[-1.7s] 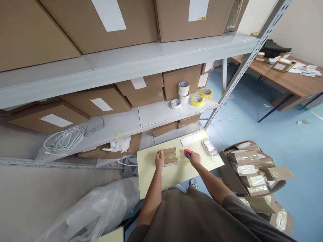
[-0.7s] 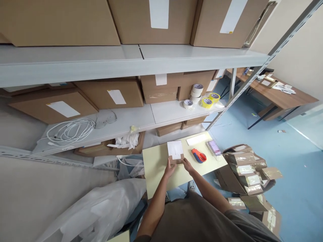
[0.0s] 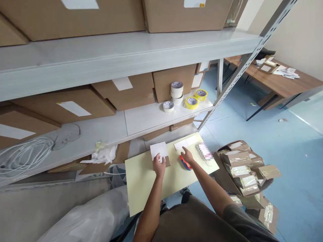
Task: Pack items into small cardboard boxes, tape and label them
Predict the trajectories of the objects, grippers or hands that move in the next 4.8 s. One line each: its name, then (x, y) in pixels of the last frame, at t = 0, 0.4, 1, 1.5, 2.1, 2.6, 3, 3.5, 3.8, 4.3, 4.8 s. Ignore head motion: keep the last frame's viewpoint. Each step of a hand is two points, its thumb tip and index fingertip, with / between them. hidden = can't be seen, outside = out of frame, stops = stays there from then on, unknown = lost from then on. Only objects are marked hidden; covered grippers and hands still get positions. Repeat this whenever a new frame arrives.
white adhesive label: (191, 141) (191, 140) (186, 144) (185, 143) (188, 145) (191, 140) (181, 152) (167, 150) (169, 148) (180, 158) (178, 153)
left hand: (163, 158)/(159, 153) (177, 145)/(173, 142) (178, 149)/(177, 145) (181, 148)/(179, 141) (184, 144)/(181, 145) (187, 139)/(185, 138) (183, 156)/(180, 155) (172, 154)/(169, 153) (176, 153)/(170, 151) (180, 155)/(179, 155) (179, 159)/(178, 157)
right hand: (182, 153)/(182, 147) (185, 149)/(184, 144) (186, 144)/(189, 139) (187, 142)/(187, 141) (191, 140)/(192, 142) (194, 139)/(194, 138) (183, 150)/(181, 145) (181, 158)/(180, 159) (184, 157)/(183, 160) (185, 157)/(183, 159) (178, 158)/(179, 158)

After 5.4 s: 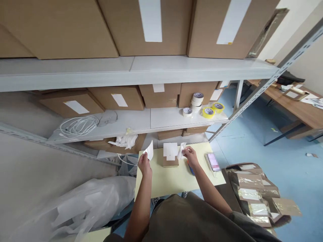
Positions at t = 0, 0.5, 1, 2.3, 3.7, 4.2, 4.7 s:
small taped cardboard box: (171, 154) (171, 154) (171, 154) (171, 154) (170, 153) (158, 153) (179, 149)
white adhesive label: (149, 151) (114, 167) (114, 165) (168, 157) (170, 155) hidden hidden
label backing paper: (182, 151) (128, 149) (121, 145) hidden hidden hidden hidden
left hand: (145, 152)/(145, 153) (109, 172)/(113, 172) (114, 171)/(117, 170) (165, 161)/(162, 162) (169, 160)/(170, 153) (158, 159)/(156, 153) (176, 157)/(176, 149)
right hand: (183, 151)/(185, 151) (130, 145)/(134, 146) (129, 153)/(133, 155) (171, 162)/(173, 161) (176, 167)/(177, 163) (159, 158)/(161, 160) (180, 158)/(180, 161)

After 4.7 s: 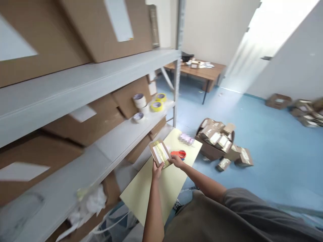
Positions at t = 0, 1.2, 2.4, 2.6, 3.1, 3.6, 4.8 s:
small taped cardboard box: (160, 154) (231, 118) (225, 124) stops
orange and blue tape dispenser: (179, 155) (179, 155) (179, 155) (179, 155) (179, 155) (181, 155) (153, 156)
left hand: (164, 161)/(158, 156) (237, 115)/(228, 109) (178, 131)/(174, 128) (163, 143)/(159, 140) (164, 156)/(160, 154) (174, 166)/(171, 166) (140, 164)/(137, 158)

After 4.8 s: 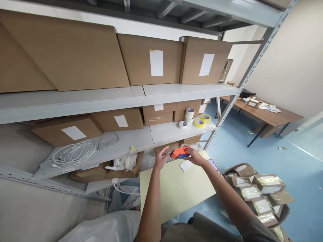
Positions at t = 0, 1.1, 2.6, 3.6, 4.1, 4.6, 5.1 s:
orange and blue tape dispenser: (181, 153) (177, 134) (173, 131) stops
left hand: (170, 152)/(169, 147) (164, 142)/(154, 135) outside/(140, 237) outside outside outside outside
right hand: (183, 158)/(185, 157) (180, 137)/(178, 134) (152, 199)/(144, 192) outside outside outside outside

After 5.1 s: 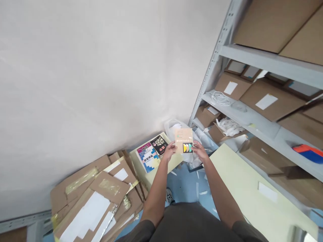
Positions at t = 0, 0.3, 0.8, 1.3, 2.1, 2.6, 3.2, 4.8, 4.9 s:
tan book with colorful cover design: (184, 141) (214, 151) (278, 184) (288, 178) (285, 158) (289, 151) (279, 158) (227, 148) (227, 147)
left hand: (178, 147)/(177, 141) (208, 157)/(205, 149) (269, 186)/(261, 175) (278, 176)/(275, 168) (275, 152)/(271, 146) (288, 155)/(289, 151) (268, 154)/(269, 149) unknown
right hand: (191, 148)/(192, 142) (224, 162)/(223, 156) (295, 205)/(292, 197) (297, 193)/(295, 185) (298, 172)/(295, 167) (291, 162)/(294, 159) (287, 169)/(287, 169) (227, 154)/(227, 152) (228, 154)/(230, 153)

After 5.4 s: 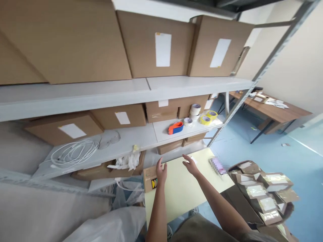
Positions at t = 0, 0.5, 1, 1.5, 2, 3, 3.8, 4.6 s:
orange and blue tape dispenser: (176, 128) (176, 128) (173, 131) (181, 161) (210, 180) (212, 179) (212, 179) hidden
left hand: (165, 163)/(162, 157) (182, 148)/(178, 141) (171, 162)/(169, 156) (167, 174)/(168, 168) (182, 184)/(181, 180) outside outside outside
right hand: (182, 162)/(181, 156) (189, 140)/(185, 132) (178, 135)/(174, 133) (185, 165)/(183, 164) (212, 184)/(211, 184) (147, 220)/(140, 213) outside outside

